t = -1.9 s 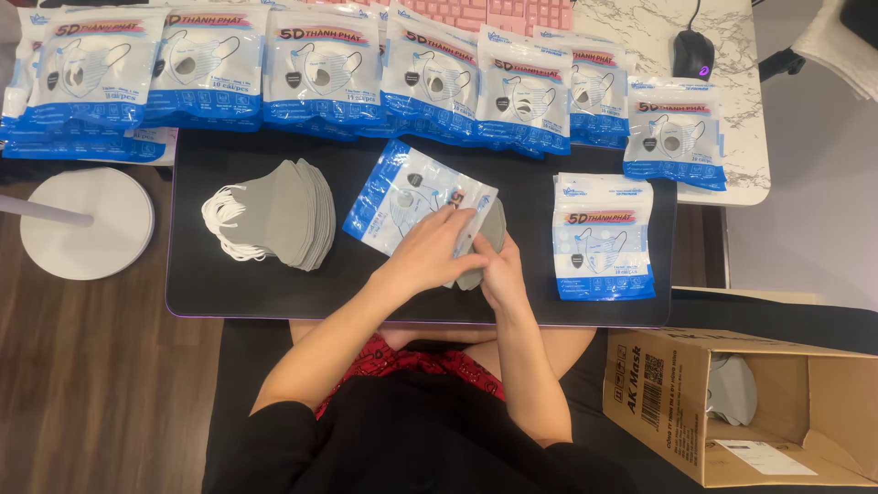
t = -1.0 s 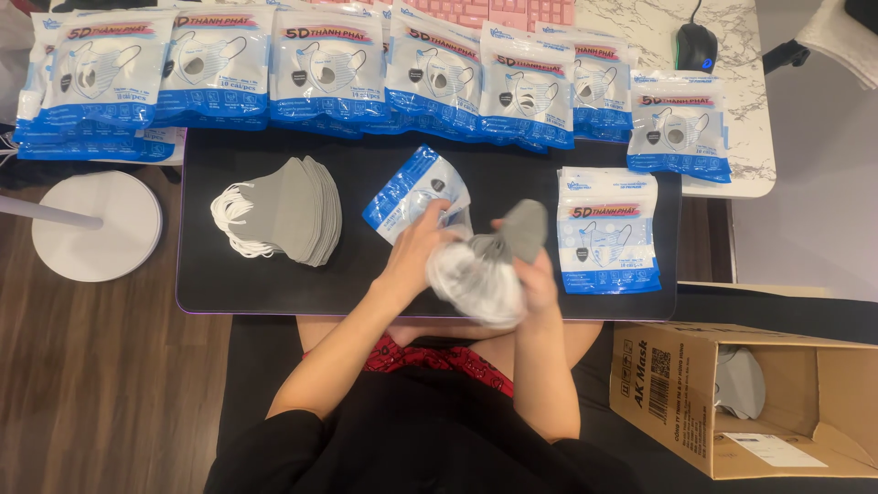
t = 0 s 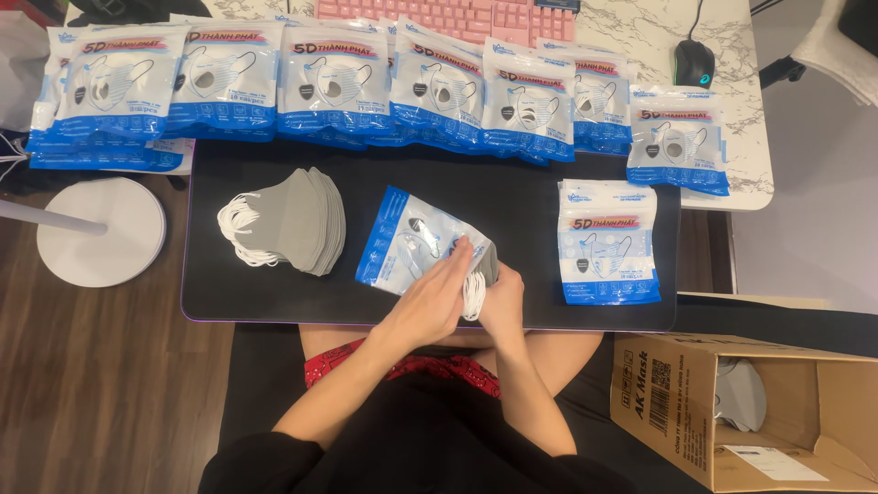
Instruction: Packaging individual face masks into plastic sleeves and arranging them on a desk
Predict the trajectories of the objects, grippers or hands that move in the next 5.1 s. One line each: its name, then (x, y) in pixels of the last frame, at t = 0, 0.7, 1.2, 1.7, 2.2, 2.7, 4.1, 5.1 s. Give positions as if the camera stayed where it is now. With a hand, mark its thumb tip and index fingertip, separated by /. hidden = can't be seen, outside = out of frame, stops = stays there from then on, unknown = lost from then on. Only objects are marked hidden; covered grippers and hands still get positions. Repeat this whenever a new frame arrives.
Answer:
blue and white plastic mask pouch: (418, 247) (424, 241) (422, 259) (434, 262) (432, 296) (439, 297) (429, 297) (432, 300)
left hand: (451, 288)/(471, 240) (442, 282)/(448, 249) (451, 301)/(447, 297) (415, 308)/(422, 298) (388, 283)/(396, 282) (388, 278)/(394, 282) (397, 276)/(403, 286) (420, 288)/(420, 294)
right hand: (461, 274)/(471, 283) (434, 290)/(445, 262) (428, 294)/(441, 275) (440, 336)/(464, 312) (484, 296)/(477, 297) (496, 289)/(510, 291) (448, 286)/(452, 284) (427, 284)/(428, 290)

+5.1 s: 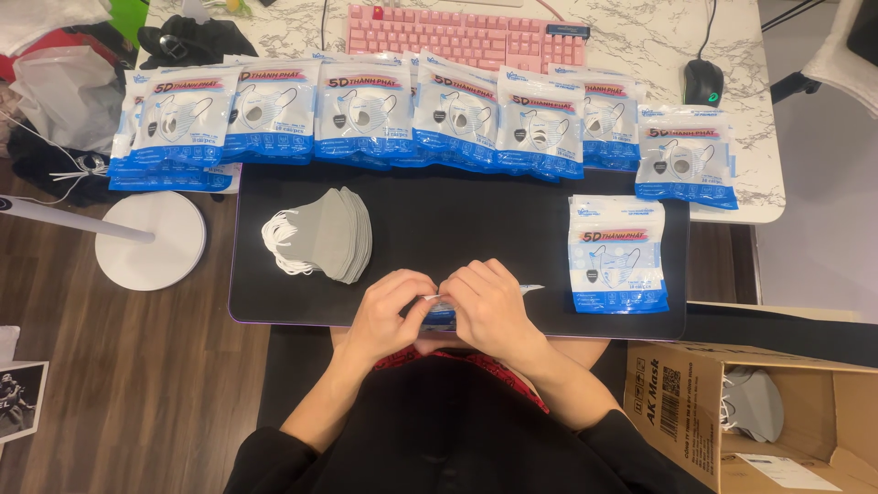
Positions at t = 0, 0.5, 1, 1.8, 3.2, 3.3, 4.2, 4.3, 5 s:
blue and white plastic mask pouch: (446, 305) (445, 296) (474, 289) (697, 154) (677, 145) stops
left hand: (437, 294)/(436, 299) (414, 282)/(412, 288) (446, 332)/(435, 263) (466, 381)/(462, 392) (429, 369)/(421, 352) (391, 336)/(398, 322) (314, 228)/(292, 220) (293, 234)/(273, 229) (305, 265)/(331, 245)
right hand: (443, 290)/(443, 296) (478, 284)/(479, 288) (541, 265)/(538, 270) (673, 179)/(690, 171) (430, 223)/(429, 223) (417, 226)/(418, 221) (356, 230)/(371, 221) stops

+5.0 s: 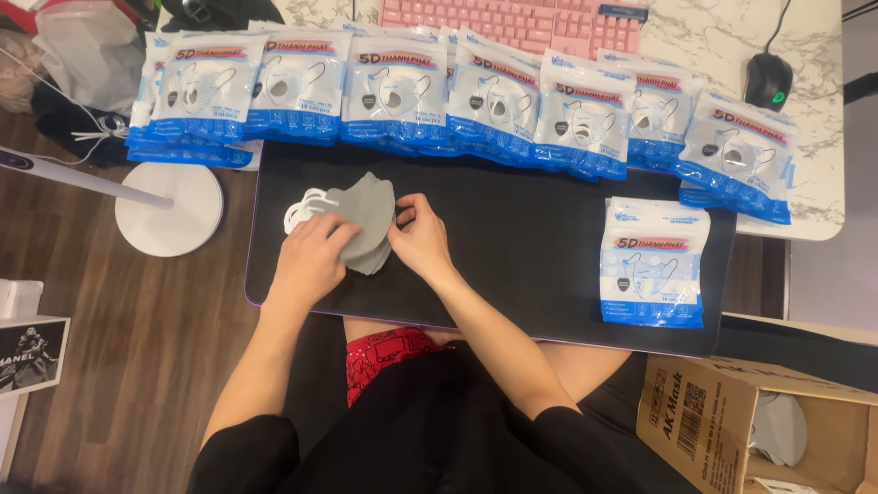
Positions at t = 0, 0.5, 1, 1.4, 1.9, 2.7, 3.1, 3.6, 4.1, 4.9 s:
grey face mask: (357, 217) (343, 219) (346, 216) (346, 216) (346, 216) (397, 236) (507, 251) stops
left hand: (325, 253)/(353, 234) (337, 269)/(349, 231) (357, 208)/(342, 176) (352, 205)/(337, 192) (345, 199)/(330, 195) (373, 221)/(389, 210) (502, 227)/(507, 213) (438, 215)/(441, 208) (356, 207)/(347, 181) (360, 210)/(348, 183)
right hand: (387, 224)/(398, 206) (385, 221)/(400, 208) (500, 230)/(488, 218) (530, 232)/(501, 222) (528, 230)/(501, 222) (525, 229)/(497, 221) (548, 220)/(501, 217) (508, 238)/(491, 215) (542, 217)/(491, 212) (525, 231)/(489, 213)

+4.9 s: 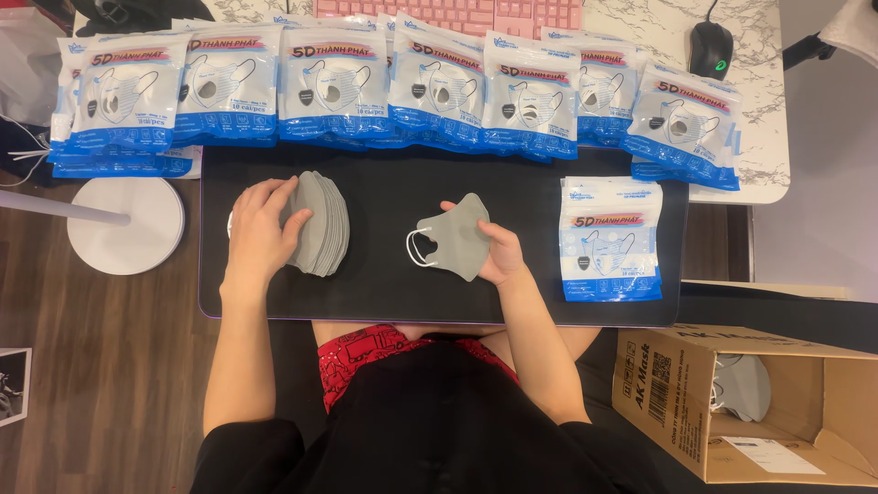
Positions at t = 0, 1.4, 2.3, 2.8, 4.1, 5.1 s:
grey face mask: (299, 222) (325, 239) (459, 237) stops
grey face mask: hidden hidden (293, 222) (293, 222) (293, 222) (330, 237)
left hand: (308, 211)/(294, 183) (301, 212)/(309, 205) (451, 211)/(452, 206) (444, 213)/(441, 203) (314, 214)/(281, 184) (319, 215)/(312, 218)
right hand: (478, 219)/(443, 203) (465, 225)/(444, 205) stops

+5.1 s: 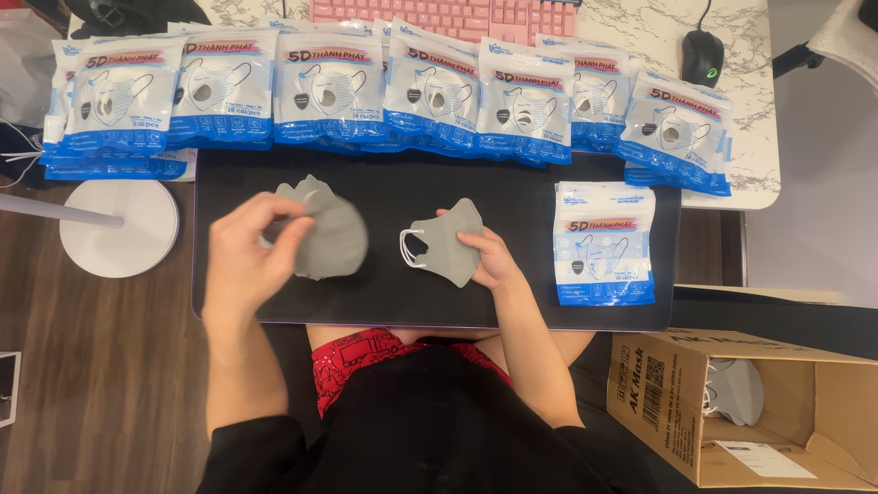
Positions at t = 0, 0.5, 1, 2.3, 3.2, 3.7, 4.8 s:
grey face mask: (324, 239) (416, 233) (449, 243) stops
grey face mask: hidden (284, 227) (284, 227) (284, 227) (284, 227) (290, 227) (313, 238)
left hand: (313, 217)/(305, 220) (400, 213)/(399, 192) (441, 220)/(445, 209) (302, 203)/(304, 188) (294, 212)/(279, 187) (295, 211)/(270, 189) (303, 225)/(299, 222)

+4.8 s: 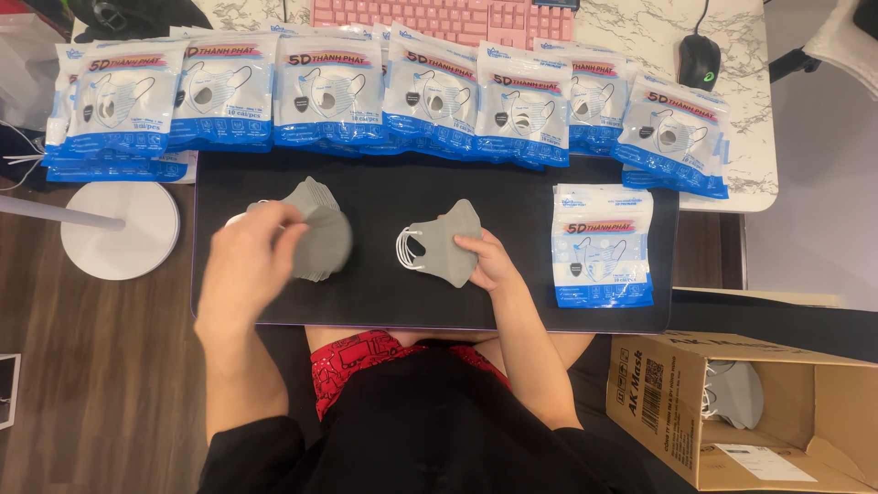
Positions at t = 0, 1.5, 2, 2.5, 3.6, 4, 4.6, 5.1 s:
grey face mask: (313, 240) (453, 247) (455, 250) (453, 249) stops
left hand: (303, 228)/(299, 225) (459, 220)/(464, 194) (473, 215)/(469, 207) (475, 236)/(466, 201) (299, 217)/(285, 193) (302, 216)/(283, 197) (290, 215)/(279, 213) (299, 220)/(277, 194)

